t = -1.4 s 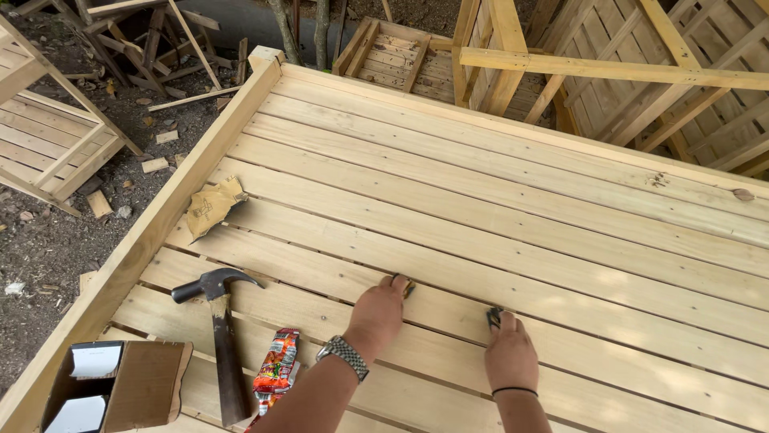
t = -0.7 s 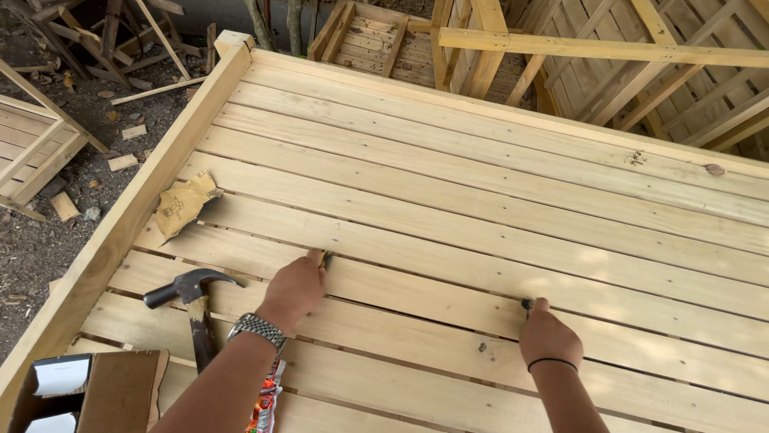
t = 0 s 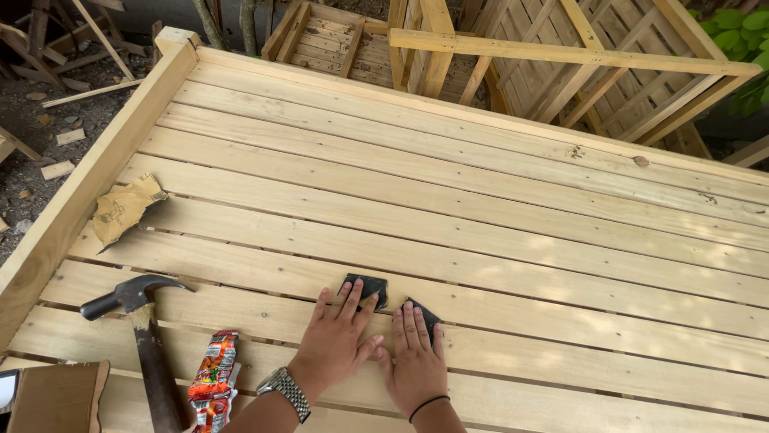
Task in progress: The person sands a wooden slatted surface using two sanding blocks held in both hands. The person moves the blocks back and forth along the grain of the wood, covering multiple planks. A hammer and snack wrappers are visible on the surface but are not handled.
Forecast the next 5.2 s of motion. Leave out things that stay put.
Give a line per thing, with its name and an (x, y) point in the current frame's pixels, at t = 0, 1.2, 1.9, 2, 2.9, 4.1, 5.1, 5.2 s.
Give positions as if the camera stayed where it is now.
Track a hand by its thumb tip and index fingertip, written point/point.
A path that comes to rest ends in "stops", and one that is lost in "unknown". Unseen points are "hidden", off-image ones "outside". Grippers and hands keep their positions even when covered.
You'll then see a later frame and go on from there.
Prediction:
dark folded sandpaper with tan backing: (364, 290) (326, 285) (327, 285) (327, 285) (319, 283) (271, 318) (372, 352) (375, 351)
small dark worn sanding pad: (423, 319) (533, 345) (570, 353) (494, 338) (584, 350) (627, 379) (583, 397) (616, 408)
left hand: (373, 330)/(366, 290) (338, 320)/(329, 280) (344, 324)/(330, 282) (345, 322)/(331, 278) (332, 323)/(324, 279) (316, 350)/(271, 315) (396, 406)/(375, 350) (406, 407)/(380, 349)
right hand: (395, 342)/(414, 308) (500, 355)/(529, 331) (517, 346)/(567, 333) (443, 345)/(491, 321) (543, 348)/(583, 330) (590, 353)/(628, 346) (566, 416)/(579, 378) (588, 408)/(612, 383)

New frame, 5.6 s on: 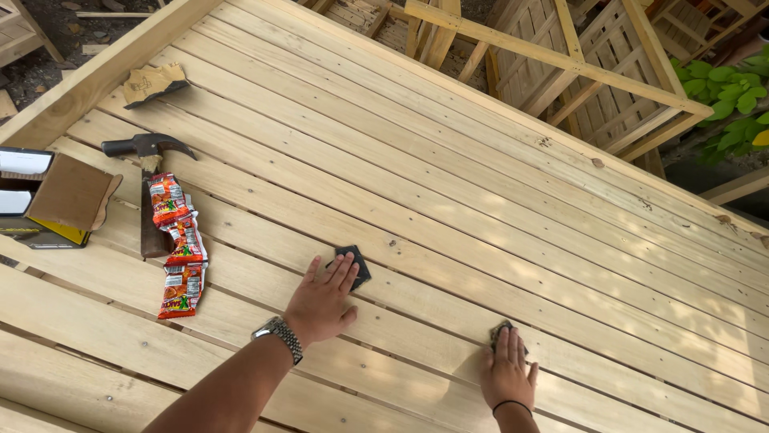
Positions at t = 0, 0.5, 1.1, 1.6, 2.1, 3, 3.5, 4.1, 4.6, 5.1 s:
dark folded sandpaper with tan backing: (350, 267) (331, 266) (280, 251) (279, 252) (280, 254) (276, 229) stops
small dark worn sanding pad: (506, 337) (459, 317) (493, 331) (393, 328) (336, 316) (352, 322) (329, 307) (396, 348) (290, 345) (352, 362)
left hand: (353, 307)/(350, 265) (340, 303)/(334, 264) (298, 300)/(280, 245) (292, 292)/(280, 248) (284, 287)/(281, 249) (286, 272)/(284, 230) (282, 273)/(286, 237) (285, 283)/(282, 236) (280, 270)/(282, 233) (283, 274)/(283, 233)
right hand: (490, 348)/(508, 326) (442, 335)/(458, 311) (461, 340)/(489, 324) (371, 358)/(401, 327) (311, 357)/(344, 322) (320, 345)/(352, 313) (309, 323)/(334, 303) (363, 363)/(394, 341) (267, 367)/(306, 337) (298, 384)/(356, 360)

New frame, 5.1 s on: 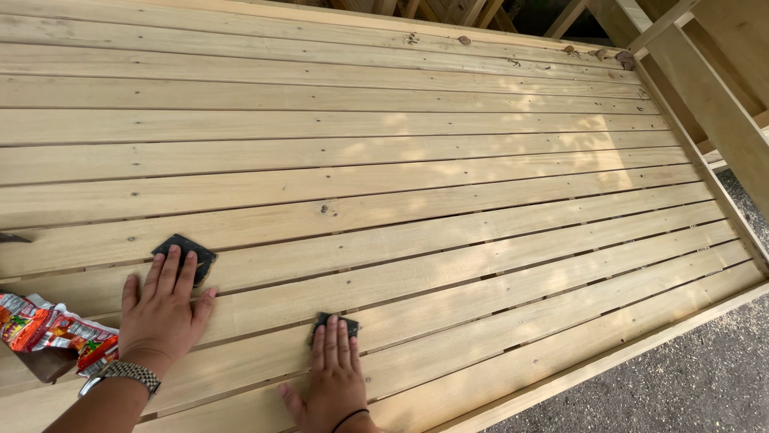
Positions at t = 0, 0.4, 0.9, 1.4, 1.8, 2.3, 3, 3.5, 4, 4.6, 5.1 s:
dark folded sandpaper with tan backing: (184, 259) (188, 253) (190, 250) (190, 250) (190, 250) (190, 250) (190, 250) (269, 319) outside (447, 403) (454, 391)
small dark worn sanding pad: (335, 327) (483, 309) (372, 338) (233, 390) (404, 305) (381, 301) (470, 337) (430, 367) (423, 393) (500, 371) (483, 379)
left hand: (218, 292)/(191, 251) (236, 309)/(209, 259) (237, 343)/(230, 301) (213, 335)/(225, 296) (131, 391)/(126, 345) (133, 398)/(118, 355) (213, 306)/(188, 268) (261, 372)/(260, 332) outside/(412, 432) outside/(436, 412) outside/(437, 415)
right hand: (298, 376)/(338, 323) (439, 321)/(474, 297) (349, 391)/(371, 341) outside/(237, 396) (365, 329)/(398, 293) (349, 336)/(374, 296) (420, 354)/(452, 326) (384, 392)/(429, 362) (405, 395)/(447, 363) (465, 389)/(500, 370) (450, 397)/(485, 376)

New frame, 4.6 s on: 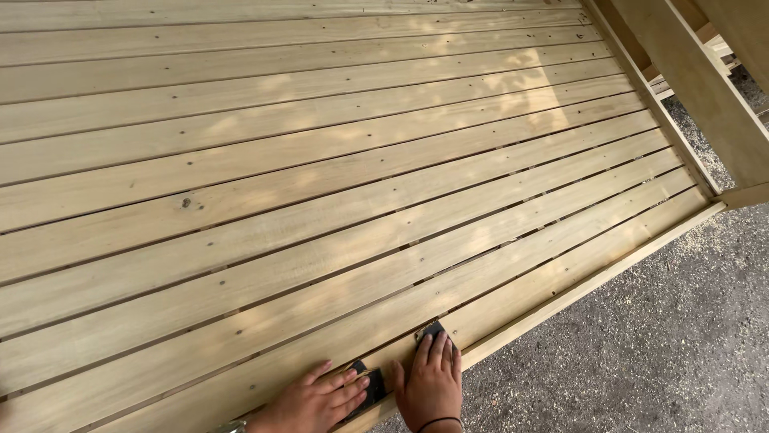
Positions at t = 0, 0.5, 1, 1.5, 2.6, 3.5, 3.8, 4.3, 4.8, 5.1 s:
dark folded sandpaper with tan backing: (365, 384) (381, 367) (396, 367) (366, 344) (309, 231) (306, 229) stops
small dark worn sanding pad: (434, 337) (416, 348) (436, 338) (391, 329) (388, 262) (443, 219) (377, 253) (428, 230) (450, 191) (429, 208)
left hand: (353, 432)/(366, 390) (378, 412)/(376, 389) (386, 401)/(392, 378) (365, 381)/(374, 352) (323, 282)/(314, 239) (318, 273)/(306, 233) (317, 273)/(306, 233) (308, 275)/(299, 234) (301, 278)/(290, 238) (301, 277)/(290, 238)
right hand: (397, 361)/(435, 336) (380, 373)/(420, 344) (400, 362)/(439, 334) (372, 357)/(396, 326) (364, 294)/(391, 257) (414, 241)/(436, 215) (357, 289)/(380, 251) (395, 260)/(421, 227) (412, 215)/(435, 188) (423, 227)/(422, 204)

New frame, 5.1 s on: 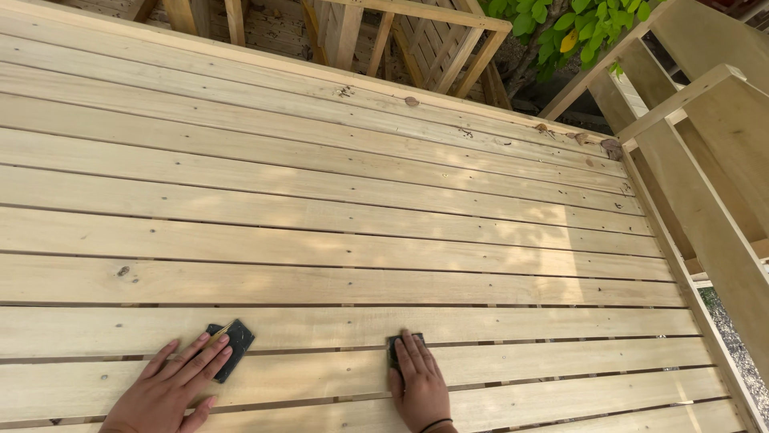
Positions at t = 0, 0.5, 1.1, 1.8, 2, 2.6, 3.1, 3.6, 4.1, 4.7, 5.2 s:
dark folded sandpaper with tan backing: (231, 348) (230, 346) (232, 343) (347, 360) (348, 359) (349, 358) (347, 358) (342, 355) (328, 342) (273, 302) (288, 288)
small dark worn sanding pad: (406, 349) (427, 345) (426, 348) (426, 341) (389, 336) (424, 331) (472, 318) (466, 342) (473, 322) (437, 301) (397, 284)
left hand: (218, 395)/(224, 347) (216, 398)/(227, 347) (221, 390)/(231, 341) (329, 407)/(345, 364) (329, 407)/(344, 362) (332, 407)/(345, 361) (331, 407)/(344, 362) (330, 403)/(341, 353) (328, 401)/(328, 349) (291, 349)/(281, 306) (298, 326)/(292, 290)
right hand: (391, 370)/(400, 341) (418, 369)/(417, 342) (443, 358)/(434, 338) (422, 344)/(426, 334) (405, 339)/(415, 333) (413, 336)/(424, 332) (479, 322)/(480, 318) (450, 355)/(461, 338) (439, 328)/(463, 310) (405, 316)/(432, 298) (373, 306)/(393, 284)

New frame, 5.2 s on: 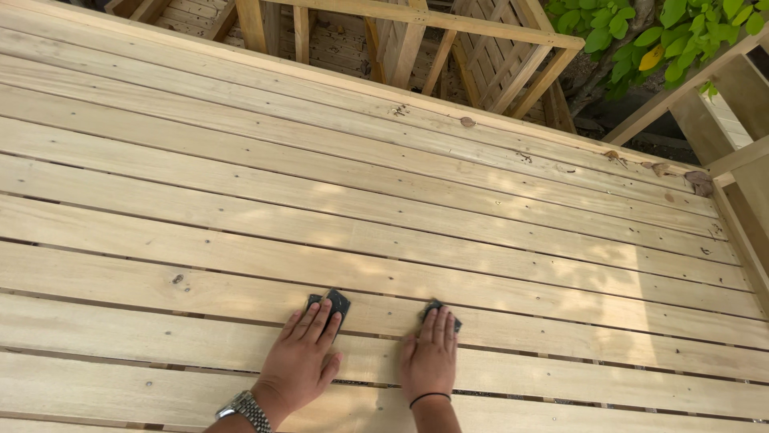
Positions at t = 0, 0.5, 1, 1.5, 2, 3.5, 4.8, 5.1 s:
dark folded sandpaper with tan backing: (329, 309) (337, 299) (307, 284) (310, 269) (310, 263) (291, 243) stops
small dark worn sanding pad: (441, 315) (419, 302) (450, 313) (500, 306) (504, 297) (471, 251) (453, 234) (355, 223)
left hand: (335, 350)/(332, 311) (334, 342)/(336, 303) (312, 329)/(317, 291) (321, 304)/(323, 273) (324, 297)/(323, 266) (308, 282)/(297, 242) stops
right hand: (414, 336)/(436, 314) (404, 326)/(425, 301) (422, 336)/(446, 310) (463, 313)/(487, 294) (470, 302)/(492, 283) (448, 263)/(459, 240) (423, 241)/(441, 222) (349, 245)/(358, 222)

